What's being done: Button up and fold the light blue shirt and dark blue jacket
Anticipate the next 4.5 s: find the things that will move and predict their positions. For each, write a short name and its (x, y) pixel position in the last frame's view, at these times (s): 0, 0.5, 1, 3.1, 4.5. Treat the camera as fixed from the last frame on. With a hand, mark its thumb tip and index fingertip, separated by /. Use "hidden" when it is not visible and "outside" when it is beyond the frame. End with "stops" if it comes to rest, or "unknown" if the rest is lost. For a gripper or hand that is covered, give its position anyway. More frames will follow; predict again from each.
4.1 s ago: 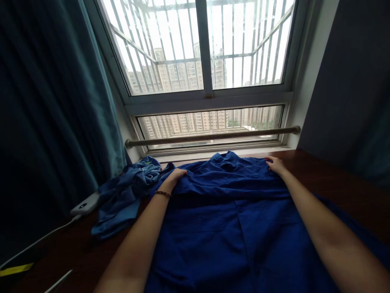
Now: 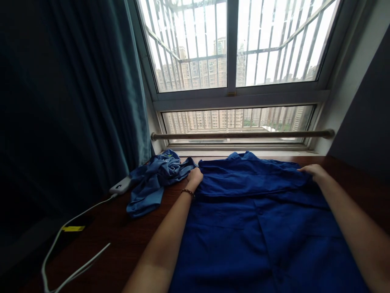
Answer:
dark blue jacket: (259, 220) (255, 220) (255, 221) (253, 199) (275, 270)
left hand: (200, 173)/(198, 173) (205, 169)/(202, 167) (216, 173)/(211, 168) (204, 142)/(206, 142) (174, 271)/(185, 246)
right hand: (296, 167)/(300, 163) (292, 172)/(294, 170) (302, 168)/(302, 166) unknown

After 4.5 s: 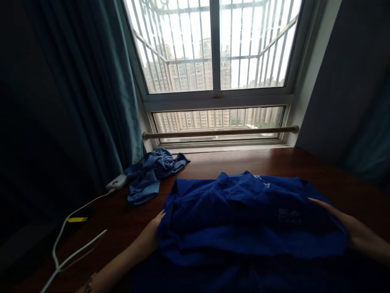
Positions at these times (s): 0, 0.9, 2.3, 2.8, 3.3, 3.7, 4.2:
dark blue jacket: (247, 220) (244, 188) (240, 204) (243, 203) stops
left hand: (176, 230)/(183, 214) (180, 172)/(181, 171) (161, 223)/(178, 215) (176, 221)/(176, 220) (183, 230)/(181, 211) (225, 228)/(232, 209) (196, 199)/(196, 186)

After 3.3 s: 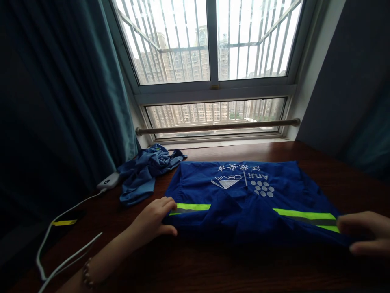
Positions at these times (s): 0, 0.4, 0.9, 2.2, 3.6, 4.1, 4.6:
dark blue jacket: (245, 203) (245, 203) (243, 203) (243, 203) hidden hidden (305, 167)
light blue shirt: (146, 169) (146, 169) (146, 169) (146, 169) (146, 169) (146, 169) (138, 173)
left hand: (178, 233)/(177, 212) (224, 231)/(232, 209) (193, 199)/(193, 184) (189, 168)/(182, 163) (185, 173)/(183, 169) (185, 173)/(183, 169) (172, 166)/(168, 160)
right hand: (347, 239)/(336, 227) (258, 244)/(246, 214) (288, 206)/(284, 188) (262, 178)/(258, 166) unknown

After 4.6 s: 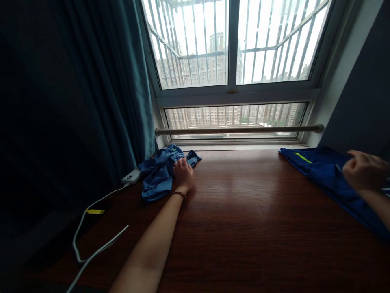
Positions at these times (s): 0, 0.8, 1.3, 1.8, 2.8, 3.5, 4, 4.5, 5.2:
light blue shirt: (165, 171) (200, 177) (227, 193) (238, 192) (249, 192) (257, 206) (255, 223) (242, 229) (253, 218)
left hand: (190, 166)/(186, 160) (230, 175)/(228, 170) (211, 174)/(208, 167) unknown
right hand: (337, 159)/(332, 152) (258, 184)/(254, 180) (258, 188)/(252, 182) (280, 177)/(276, 174) (276, 164)/(275, 173) unknown

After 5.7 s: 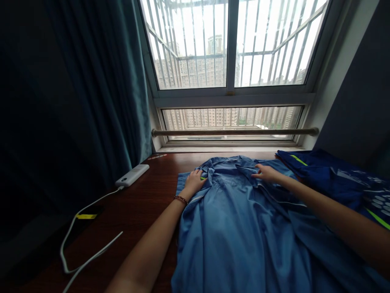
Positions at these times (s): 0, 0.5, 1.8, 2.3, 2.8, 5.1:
light blue shirt: (250, 221) (245, 221) (263, 222) (262, 223) (252, 221) (243, 222)
left hand: (207, 178)/(202, 172) (203, 180)/(200, 186) unknown
right hand: (257, 174)/(258, 168) (225, 190)/(227, 190) (237, 174)/(234, 170) (238, 178)/(234, 170) (239, 177)/(234, 168) (282, 266)/(268, 234)

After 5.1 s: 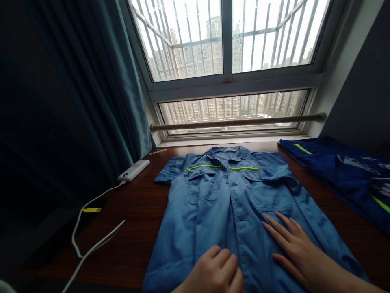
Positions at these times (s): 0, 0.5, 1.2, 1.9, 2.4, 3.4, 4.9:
light blue shirt: (238, 213) (238, 215) (238, 215) (233, 203) (232, 204) (231, 201) (235, 201)
left hand: (237, 273)/(234, 274) (212, 242)/(209, 245) (218, 200)/(219, 204) (229, 173)/(224, 165) (230, 176)/(230, 173) (224, 162)/(221, 164) (230, 165)/(225, 166)
right hand: (277, 255)/(263, 225) (281, 254)/(266, 225) (265, 220)/(259, 215) (230, 172)/(229, 165) (232, 171)/(229, 170) (227, 168)/(233, 169) (236, 159)/(237, 161)

